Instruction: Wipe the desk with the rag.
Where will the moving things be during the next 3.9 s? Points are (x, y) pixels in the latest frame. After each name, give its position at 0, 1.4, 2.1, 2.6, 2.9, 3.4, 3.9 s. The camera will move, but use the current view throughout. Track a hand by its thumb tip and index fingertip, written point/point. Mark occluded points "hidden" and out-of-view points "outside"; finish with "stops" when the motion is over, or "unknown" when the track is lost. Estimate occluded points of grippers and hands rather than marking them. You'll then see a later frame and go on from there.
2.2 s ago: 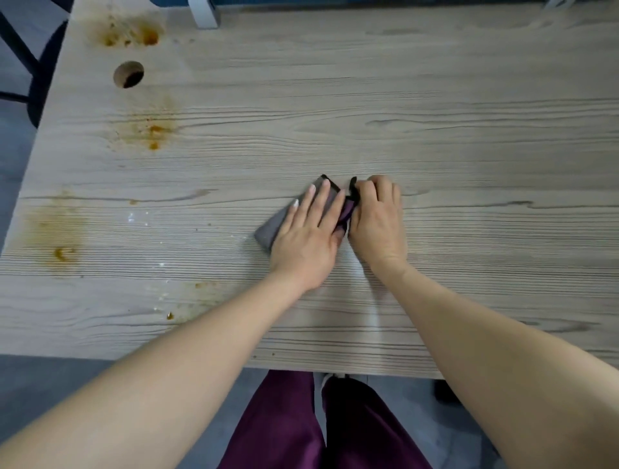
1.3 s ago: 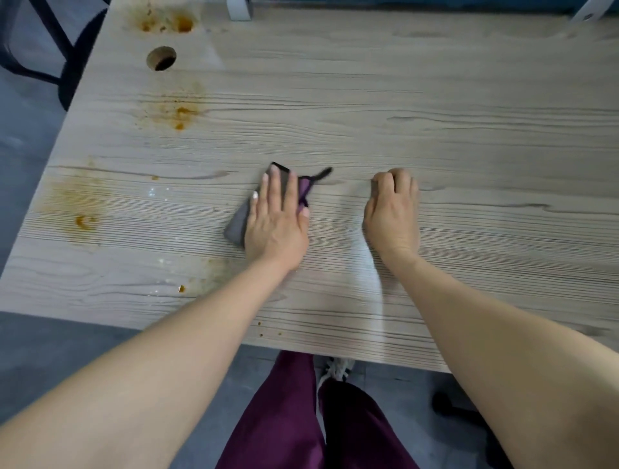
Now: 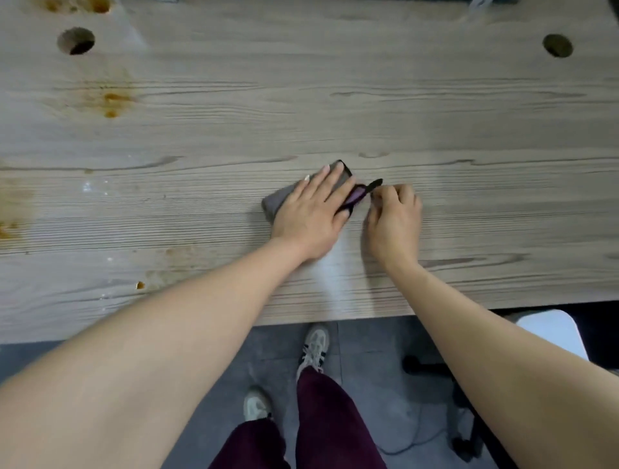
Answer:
grey and purple rag: (309, 195) (233, 282) (221, 253) (184, 246) (188, 277) (163, 255) (168, 230)
left hand: (347, 205)/(350, 169) (272, 287)/(265, 246) (259, 257)/(253, 216) (228, 245)/(216, 206) (229, 278)/(221, 237) (204, 255)/(193, 216) (207, 227)/(195, 190)
right hand: (380, 205)/(377, 196) (333, 263)/(334, 248) (330, 265)/(331, 249) (323, 257)/(330, 246) (319, 256)/(330, 243) (278, 246)/(286, 232) (276, 246)/(285, 229)

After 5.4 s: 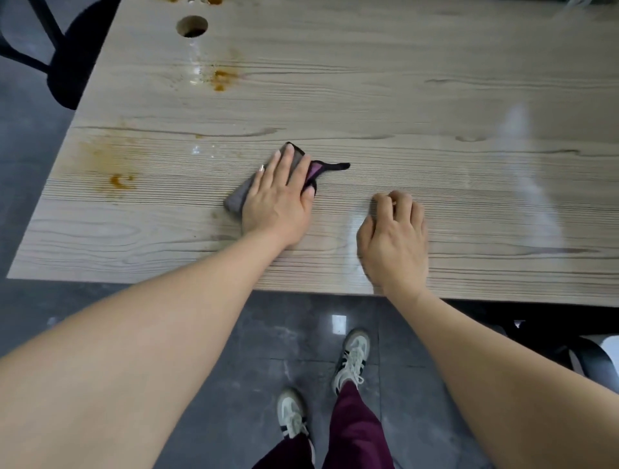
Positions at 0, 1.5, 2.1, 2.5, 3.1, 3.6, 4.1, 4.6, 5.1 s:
grey and purple rag: (271, 184) (236, 206) (249, 179) (273, 188) (259, 170) (244, 129) (259, 128) (269, 113) (263, 84)
left hand: (309, 182)/(302, 148) (277, 206)/(271, 169) (286, 177)/(281, 145) (308, 197)/(316, 161) (295, 173)/(294, 140) (278, 132)/(274, 103) (293, 132)/(290, 107) (303, 118)/(302, 90) (295, 83)/(289, 55)
right hand: (373, 218)/(380, 203) (372, 218)/(380, 204) (371, 219)/(379, 206) (371, 221)/(378, 207) (365, 220)/(370, 203) (326, 128)/(328, 120) (322, 124)/(324, 120) (324, 97)/(322, 90) (322, 76)/(324, 67)

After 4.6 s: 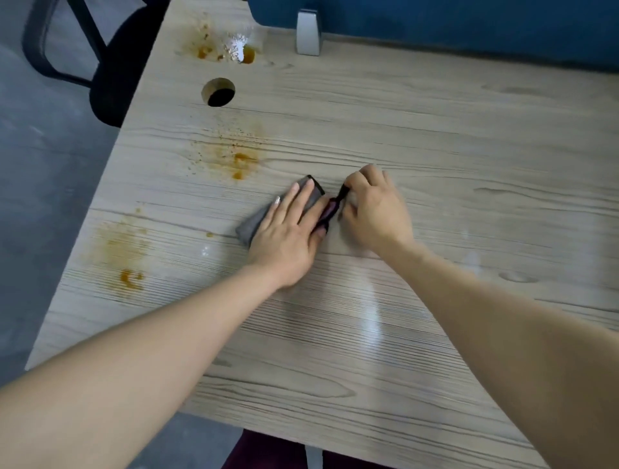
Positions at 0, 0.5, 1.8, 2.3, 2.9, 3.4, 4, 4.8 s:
grey and purple rag: (285, 216) (284, 175) (307, 101) (319, 80) (313, 86) (278, 74) (274, 80) (270, 59)
left hand: (322, 226)/(325, 190) (319, 178)/(316, 143) (194, 82)/(186, 64) (190, 83)/(182, 71) (189, 83)/(182, 71) (191, 82)/(183, 73) stops
right hand: (349, 201)/(349, 186) (352, 171)/(356, 157) (285, 89)/(321, 62) (300, 73)/(329, 46) (291, 82)/(321, 55) (255, 70)/(277, 39) (251, 74)/(279, 46) (251, 51)/(279, 35)

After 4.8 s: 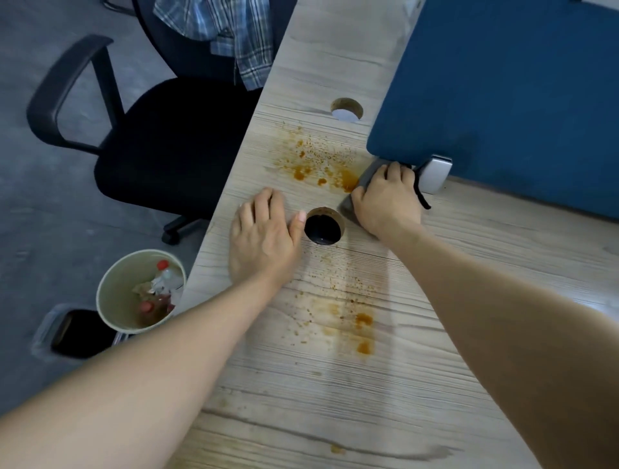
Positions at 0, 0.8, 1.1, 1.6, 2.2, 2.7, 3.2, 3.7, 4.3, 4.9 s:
grey and purple rag: (380, 191) (377, 189) (364, 186) (358, 185) (346, 166) (343, 154) (340, 160) (329, 156) (311, 142) (291, 164)
left hand: (301, 211)/(276, 194) (269, 196)/(267, 178) (268, 197)/(267, 180) (269, 195)/(267, 177) (269, 197)/(267, 178) (269, 196)/(267, 179) (269, 197)/(268, 179) (269, 196)/(267, 177) (269, 198)/(265, 177) (236, 181)/(230, 147)
right hand: (363, 182)/(389, 166) (367, 183)/(376, 174) (358, 196)/(359, 172) (359, 195)/(354, 168) (334, 174)/(345, 145) (319, 157)/(349, 134) (315, 164)/(331, 135) (302, 164)/(311, 131) (288, 150)/(291, 120) (273, 174)/(264, 143)

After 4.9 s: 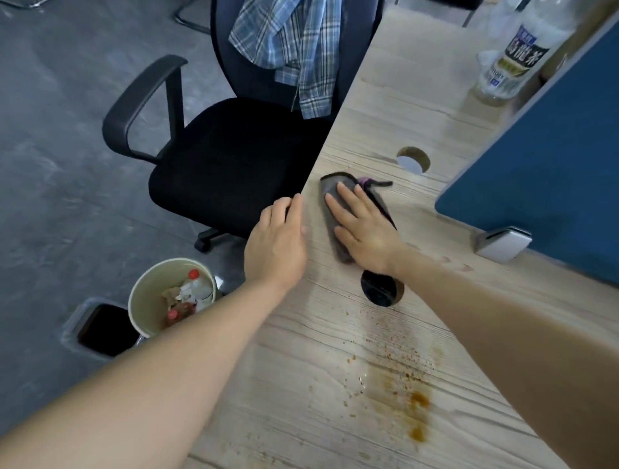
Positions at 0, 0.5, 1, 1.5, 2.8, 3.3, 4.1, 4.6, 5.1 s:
grey and purple rag: (354, 213) (340, 186) (336, 194) (338, 185) (354, 250) (393, 318) (424, 304) (453, 305) (477, 320)
left hand: (297, 224)/(296, 190) (299, 229)/(297, 193) (299, 228)/(298, 191) (298, 225)/(298, 192) (292, 275)/(293, 244) (293, 278)/(292, 244) (344, 305)/(345, 266) stops
right hand: (334, 221)/(329, 188) (320, 190)/(312, 159) (313, 203)/(306, 170) (315, 191)/(310, 161) (325, 261)/(331, 221) (374, 336)/(379, 288) (397, 313)/(408, 270) (420, 311)/(434, 271) (443, 325)/(459, 284)

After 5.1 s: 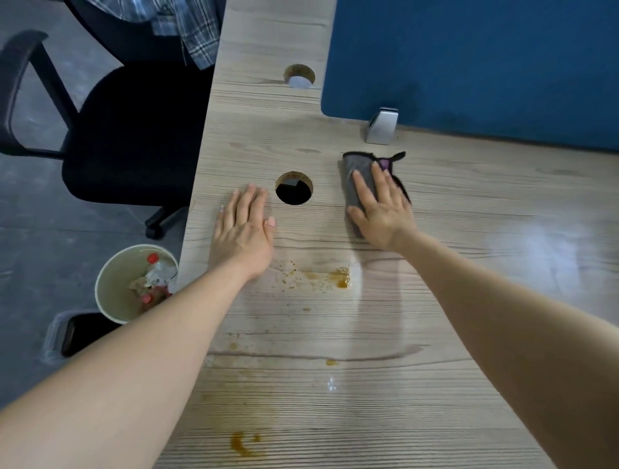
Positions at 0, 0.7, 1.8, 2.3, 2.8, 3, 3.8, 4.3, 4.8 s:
grey and purple rag: (373, 191) (384, 199) (384, 321) (411, 333) (412, 256) (361, 303) (335, 253) (327, 262) (321, 272)
left hand: (266, 211)/(259, 184) (266, 212)/(259, 185) (283, 335)/(278, 292) (280, 316)/(274, 281) (260, 290)/(242, 255) stops
right hand: (349, 204)/(355, 169) (359, 211)/(367, 174) (407, 320)/(380, 292) (371, 320)/(384, 276) (371, 242)/(387, 208) (312, 311)/(318, 263) (290, 257)/(287, 220) (284, 269)/(276, 231) (278, 273)/(269, 238)

